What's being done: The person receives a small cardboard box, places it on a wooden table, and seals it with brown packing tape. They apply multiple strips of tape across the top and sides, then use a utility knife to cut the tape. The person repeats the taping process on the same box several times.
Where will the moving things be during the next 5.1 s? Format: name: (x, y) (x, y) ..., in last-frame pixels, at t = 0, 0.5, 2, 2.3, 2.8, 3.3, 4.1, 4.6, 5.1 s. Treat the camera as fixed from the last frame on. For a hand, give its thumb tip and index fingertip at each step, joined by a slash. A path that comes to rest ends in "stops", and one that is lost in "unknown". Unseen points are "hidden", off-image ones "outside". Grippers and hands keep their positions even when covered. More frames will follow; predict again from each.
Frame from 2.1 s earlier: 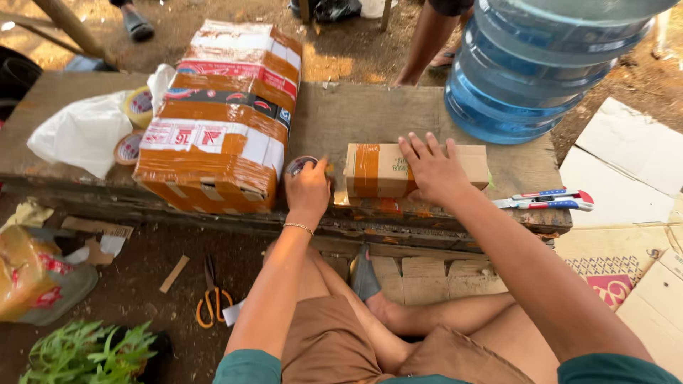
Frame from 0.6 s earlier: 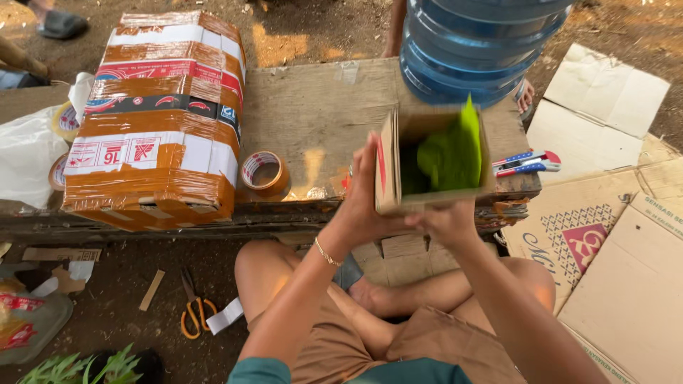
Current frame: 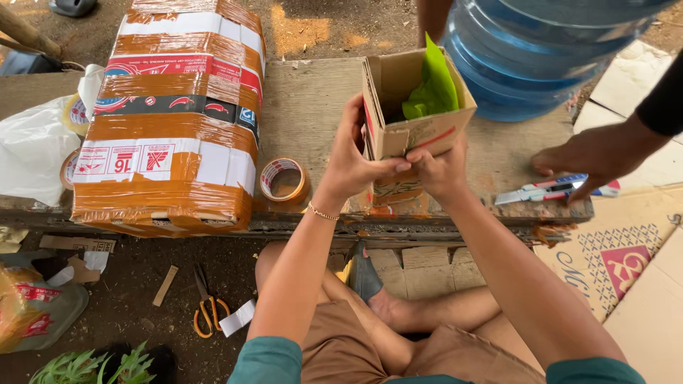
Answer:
small cardboard box: (414, 119) (432, 130) (484, 160) (439, 170) (449, 183) (434, 154) (380, 169) stops
brown packing tape roll: (285, 181) (285, 181) (285, 181) (285, 181) (285, 181) (288, 174) (432, 198) (467, 211) (462, 200)
left hand: (413, 164)/(378, 82) (389, 189)/(369, 123) (518, 211)/(473, 106) (515, 201)/(534, 119) (487, 179)/(506, 154) (307, 189)/(292, 155) (423, 232)/(390, 196) (456, 246)/(436, 181) (436, 226)/(427, 196)
right hand: (407, 151)/(422, 117) (429, 201)/(417, 175) (412, 205)/(453, 172) (417, 207)/(406, 207) (484, 253)/(498, 233) (408, 185)/(407, 132) (425, 239)/(442, 207) (472, 230)/(470, 229) (472, 223)/(469, 217)

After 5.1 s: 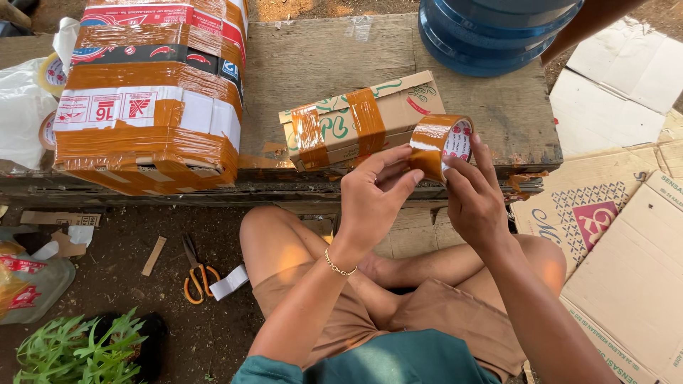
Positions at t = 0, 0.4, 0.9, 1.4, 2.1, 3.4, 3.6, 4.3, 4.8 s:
brown packing tape roll: (441, 146) (406, 202) (380, 252) (433, 209) (430, 163) (436, 149) (436, 146) (436, 137) (435, 129)
left hand: (416, 174)/(409, 147) (401, 195)/(391, 183) (376, 240)/(370, 235) (422, 175)/(415, 177) (440, 106)/(416, 103) (434, 123)/(400, 127) (424, 128)/(392, 129) (424, 78)/(427, 90) (413, 172)/(403, 92)
right hand: (452, 177)/(449, 169) (448, 230)/(441, 195) (399, 154)/(387, 89) (425, 255)/(445, 204) (423, 178)/(428, 181) (440, 155)/(442, 169) (440, 153)/(444, 167) (444, 143)/(444, 154) (449, 121)/(441, 128)

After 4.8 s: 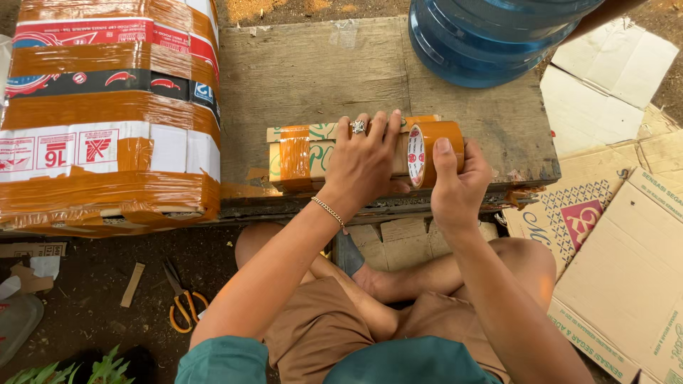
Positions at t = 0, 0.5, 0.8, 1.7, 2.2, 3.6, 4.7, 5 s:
small cardboard box: (357, 154) (355, 153) (357, 153) (356, 181) (351, 170) (353, 155) stops
brown packing tape roll: (435, 154) (431, 202) (421, 216) (429, 181) (425, 142) (422, 195) (435, 133) (432, 143)
left hand: (407, 187)/(396, 106) (404, 184)/(393, 112) (403, 181)/(392, 110) (393, 187)/(373, 163) (395, 195)/(386, 120) (379, 183)/(389, 110) (402, 181)/(401, 122) (398, 177)/(408, 123)
right hand: (447, 140)/(438, 145) (439, 187)/(427, 194) (428, 199)/(419, 209) (434, 150)/(422, 160) (439, 101)/(422, 123) (432, 175)/(423, 181) (431, 88)/(422, 109) (441, 105)/(431, 118)

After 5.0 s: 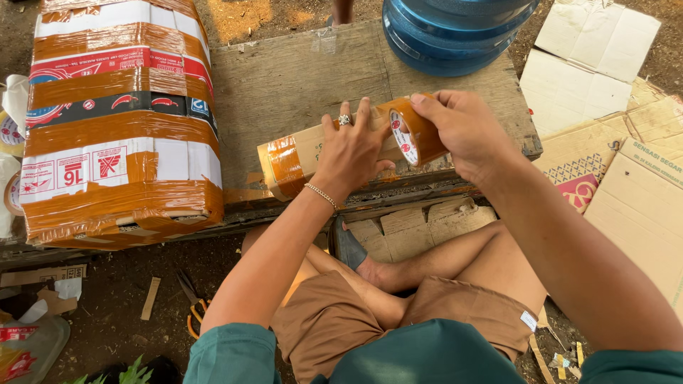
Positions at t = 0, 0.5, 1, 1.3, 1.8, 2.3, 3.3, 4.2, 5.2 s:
brown packing tape roll: (416, 132) (411, 167) (408, 177) (407, 175) (405, 176) (406, 175) (406, 173) (414, 165) (411, 118)
left hand: (391, 170)/(394, 117) (379, 166)/(367, 116) (371, 169)/(370, 110) (431, 108)/(382, 108) (424, 86)/(379, 115) (422, 99)/(383, 116) (435, 117)/(400, 87) (370, 163)/(352, 131) (389, 170)/(375, 101)
right hand: (420, 95)/(413, 109) (416, 150)/(409, 156) (410, 158)/(406, 163) (410, 156)/(406, 163) (405, 159)/(402, 167) (405, 156)/(403, 165) (405, 152)/(402, 162) (416, 152)/(410, 149) (408, 109)/(412, 125)

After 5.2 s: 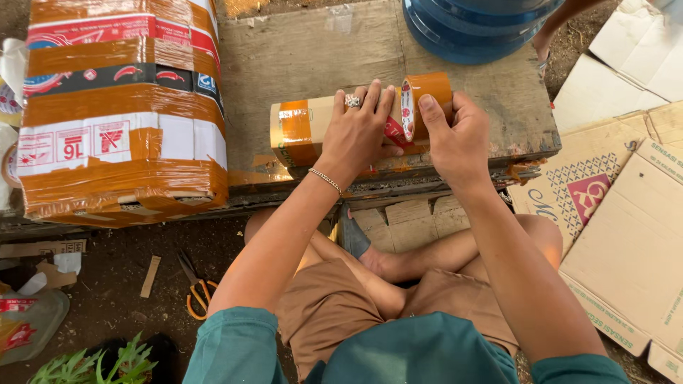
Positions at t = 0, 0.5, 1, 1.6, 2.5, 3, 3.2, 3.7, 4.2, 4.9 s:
brown packing tape roll: (427, 107) (426, 144) (415, 161) (412, 163) (421, 164) (426, 108) (427, 102) (428, 160) (431, 158) (434, 118)
left hand: (399, 159)/(389, 87) (387, 159)/(386, 83) (369, 158)/(375, 88) (448, 84)/(392, 98) (352, 160)/(356, 88) (384, 165)/(374, 84) (393, 154)/(386, 82) (381, 151)/(381, 77) (380, 161)/(374, 104) (396, 139)/(405, 78)
right hand: (425, 97)/(427, 114) (429, 127)/(419, 135) (414, 154)/(409, 160) (410, 155)/(407, 161) (419, 148)/(412, 156) (433, 96)/(421, 100) (432, 97)/(425, 106) (424, 136)/(422, 152) (430, 136)/(423, 148) (441, 89)/(428, 100)

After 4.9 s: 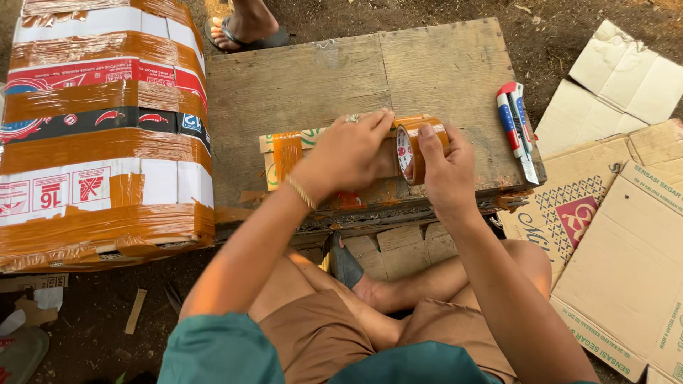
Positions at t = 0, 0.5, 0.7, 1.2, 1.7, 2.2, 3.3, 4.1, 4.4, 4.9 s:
small cardboard box: (347, 155) (347, 146) (347, 149) (344, 146) (344, 158) (351, 162) (351, 162) (351, 162) (344, 158) (361, 149)
brown packing tape roll: (422, 151) (425, 173) (419, 194) (398, 216) (396, 216) (400, 216) (416, 221) (432, 211) (393, 241) (298, 170)
red, white and blue utility knife: (512, 130) (512, 130) (512, 130) (512, 130) (512, 130) (503, 102) (482, 213) (497, 119) stops
left hand: (385, 168)/(392, 109) (391, 176)/(386, 102) (385, 173)/(385, 106) (360, 170)/(416, 124) (367, 169)/(426, 169) (413, 216)/(379, 196) (432, 216)/(388, 182) (447, 207)/(403, 176) (416, 234)/(400, 189) (302, 168)/(280, 131)
right hand: (427, 124)/(415, 133) (432, 146)/(421, 153) (427, 173)/(417, 178) (403, 181)/(395, 195) (409, 195)/(410, 200) (499, 112)/(523, 101) (462, 212)/(474, 203) (467, 161)/(466, 93) (428, 185)/(422, 110) (460, 93)/(389, 56)

